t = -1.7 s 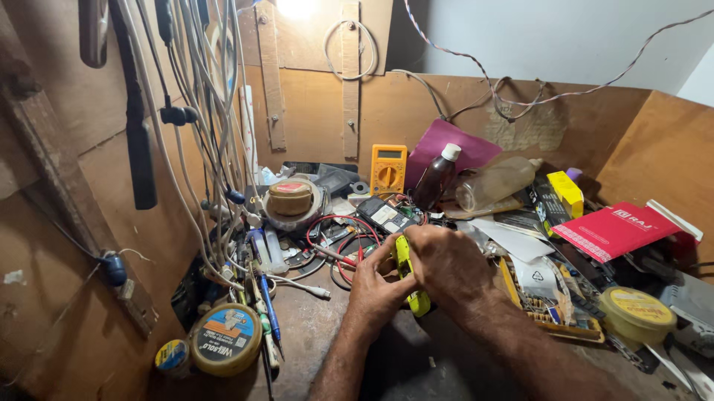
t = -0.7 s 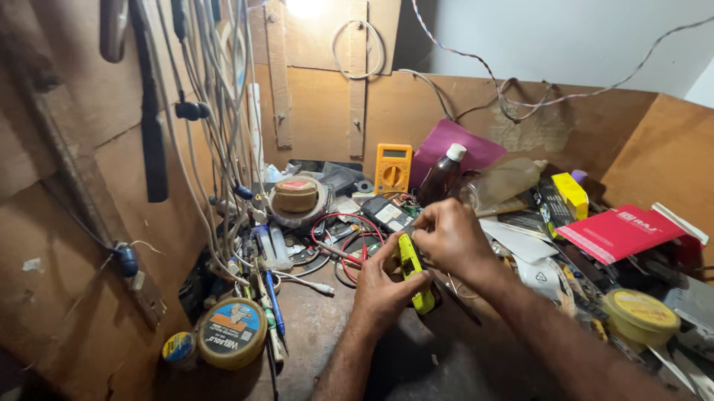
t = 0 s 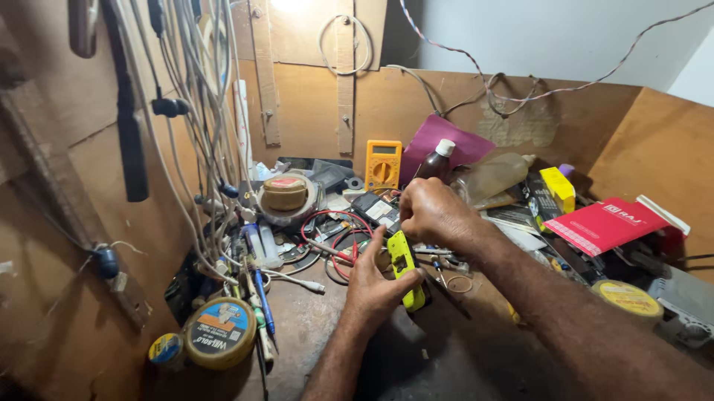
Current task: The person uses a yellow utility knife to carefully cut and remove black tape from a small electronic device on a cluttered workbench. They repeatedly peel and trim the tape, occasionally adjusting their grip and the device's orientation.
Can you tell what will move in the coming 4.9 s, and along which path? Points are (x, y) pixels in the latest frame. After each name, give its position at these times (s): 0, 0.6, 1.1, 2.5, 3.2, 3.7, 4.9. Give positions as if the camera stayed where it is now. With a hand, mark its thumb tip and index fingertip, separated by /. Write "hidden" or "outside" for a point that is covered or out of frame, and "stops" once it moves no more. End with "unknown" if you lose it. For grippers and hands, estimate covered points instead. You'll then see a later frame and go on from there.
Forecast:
yellow-green and black mobile phone: (405, 271) (403, 268) (398, 266) (397, 249) stops
small flat grey-blue prying blade: hidden (406, 224) (420, 215) hidden hidden hidden hidden
left hand: (420, 275)/(381, 227) (418, 271)/(376, 224) (415, 267)/(390, 233) (405, 254)/(395, 220) (415, 258)/(400, 219) (406, 254)/(397, 215) (408, 261)/(384, 213)
right hand: (405, 226)/(405, 220) (408, 227)/(411, 228) (426, 219)/(427, 222) (411, 238)/(409, 231) (407, 233)/(409, 230) (406, 234)/(407, 224) (398, 237)/(402, 244)

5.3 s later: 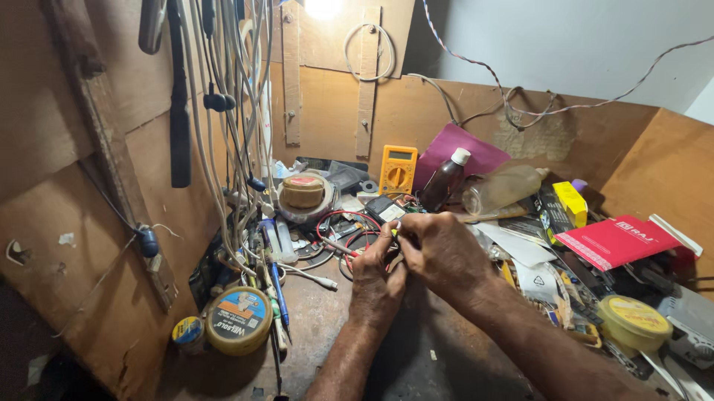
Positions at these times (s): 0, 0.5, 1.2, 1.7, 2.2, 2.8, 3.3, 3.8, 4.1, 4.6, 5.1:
yellow-green and black mobile phone: (398, 245) (401, 243) (413, 261) (411, 255) (412, 256) (410, 259) (411, 257) (412, 260) (411, 259) stops
small flat grey-blue prying blade: hidden hidden (441, 270) (444, 267) (443, 267) (445, 270) (419, 244) (415, 245) (411, 245) hidden hidden
left hand: (403, 257)/(392, 219) (415, 250)/(385, 216) (403, 240)/(393, 219) (421, 258)/(399, 222) (424, 261)/(392, 224) (423, 261)/(392, 223) (419, 260)/(389, 226) stops
right hand: (399, 240)/(402, 238) (427, 202)/(417, 195) (434, 277)/(429, 260) (434, 275)/(429, 257) (436, 276)/(430, 251) (433, 278)/(427, 254) (420, 248)/(419, 237) (418, 246)/(414, 243) (417, 247)/(413, 242) (414, 248)/(410, 239) (410, 253)/(406, 243)

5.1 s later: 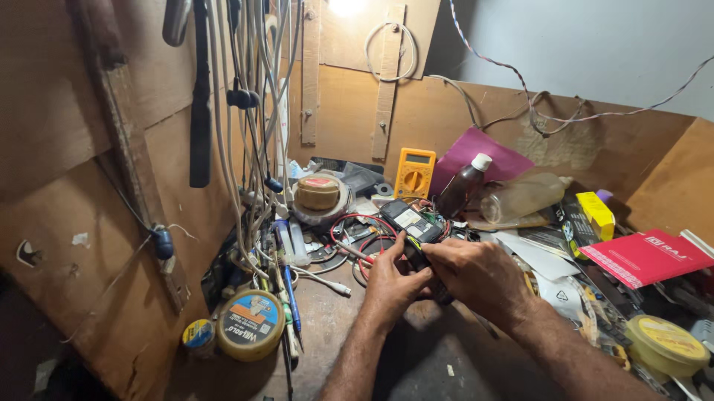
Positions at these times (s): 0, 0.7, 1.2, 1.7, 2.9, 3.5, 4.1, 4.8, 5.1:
yellow-green and black mobile phone: (423, 265) (428, 266) (422, 264) (422, 263) (432, 267) stops
right hand: (429, 262)/(425, 251) (436, 253)/(435, 259) (429, 256)/(427, 253) (429, 252)/(423, 242) (435, 246)/(433, 235) stops

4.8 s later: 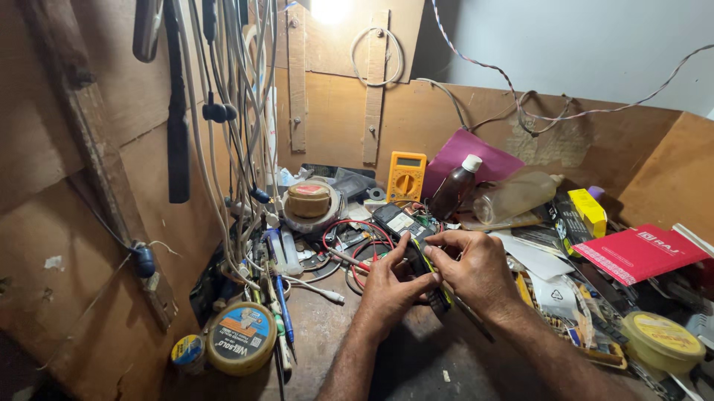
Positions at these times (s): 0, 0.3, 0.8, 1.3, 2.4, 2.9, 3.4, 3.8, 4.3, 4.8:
small flat grey-blue prying blade: (430, 245) (425, 242) (426, 245) (426, 247) (441, 253) hidden hidden hidden (443, 261) (428, 252)
left hand: (437, 279)/(406, 233) (437, 279)/(407, 234) (438, 279)/(409, 232) (437, 280)/(408, 235) (440, 279)/(414, 239) (432, 271)/(408, 240) (441, 280)/(436, 246) stops
right hand: (430, 250)/(430, 240) (429, 249)/(429, 240) (428, 250)/(430, 240) (428, 253)/(430, 241) (445, 258)/(449, 255) (444, 297)/(438, 281) (446, 298)/(438, 291) (450, 293)/(441, 285) (452, 265)/(450, 263) (434, 256)/(437, 244)

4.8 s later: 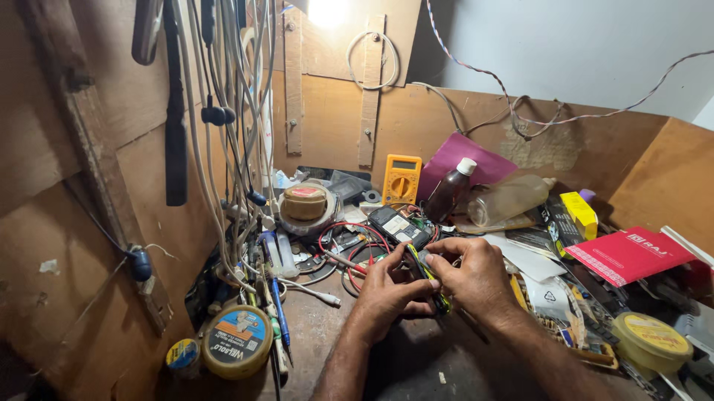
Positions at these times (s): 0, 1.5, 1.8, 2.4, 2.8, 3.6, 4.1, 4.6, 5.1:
left hand: (436, 286)/(431, 249) (433, 285)/(429, 256) (431, 282)/(427, 254) (431, 284)/(428, 252) (436, 281)/(431, 252) (434, 286)/(424, 242) (435, 285)/(422, 242) (437, 286)/(406, 238) (436, 288)/(403, 237)
right hand: (430, 259)/(432, 246) (424, 253)/(423, 246) (416, 259)/(417, 256) (422, 255)/(424, 257) (425, 256)/(424, 250) (437, 254)/(439, 257) (431, 256)/(433, 256) stops

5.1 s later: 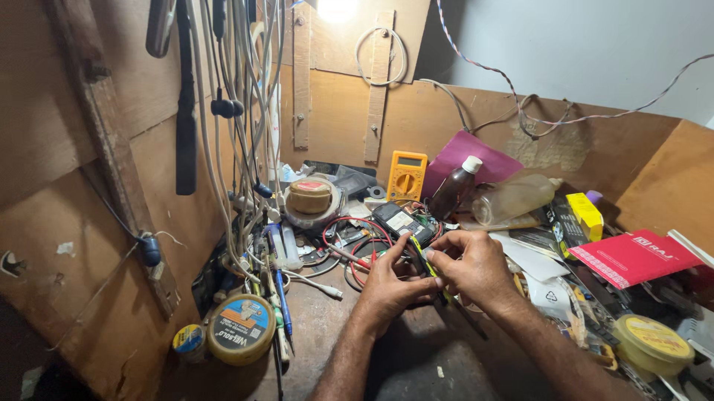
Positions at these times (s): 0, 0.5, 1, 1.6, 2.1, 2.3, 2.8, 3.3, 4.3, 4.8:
yellow-green and black mobile phone: (426, 268) (428, 274) (427, 274) (417, 266) (428, 271) (425, 269) (421, 275) (421, 278) (412, 279) (404, 292)
small flat grey-blue prying blade: (427, 252) (426, 254) hidden hidden hidden hidden (466, 294) (472, 298) stops
left hand: (438, 283)/(407, 232) (439, 286)/(412, 236) (437, 285)/(411, 238) (436, 280)/(424, 246) (438, 286)/(412, 234) (434, 286)/(411, 233) (421, 275)/(429, 258) (418, 276)/(428, 263) (405, 283)/(398, 270) (301, 263)/(293, 259)
right hand: (431, 253)/(433, 253) (428, 255)/(433, 258) (424, 253)/(429, 258) (415, 253)/(426, 256) (431, 255)/(436, 260) (438, 249)/(442, 244) (470, 283)/(478, 281) (475, 294)/(484, 289) (480, 294)/(486, 291) (483, 296)/(488, 292)

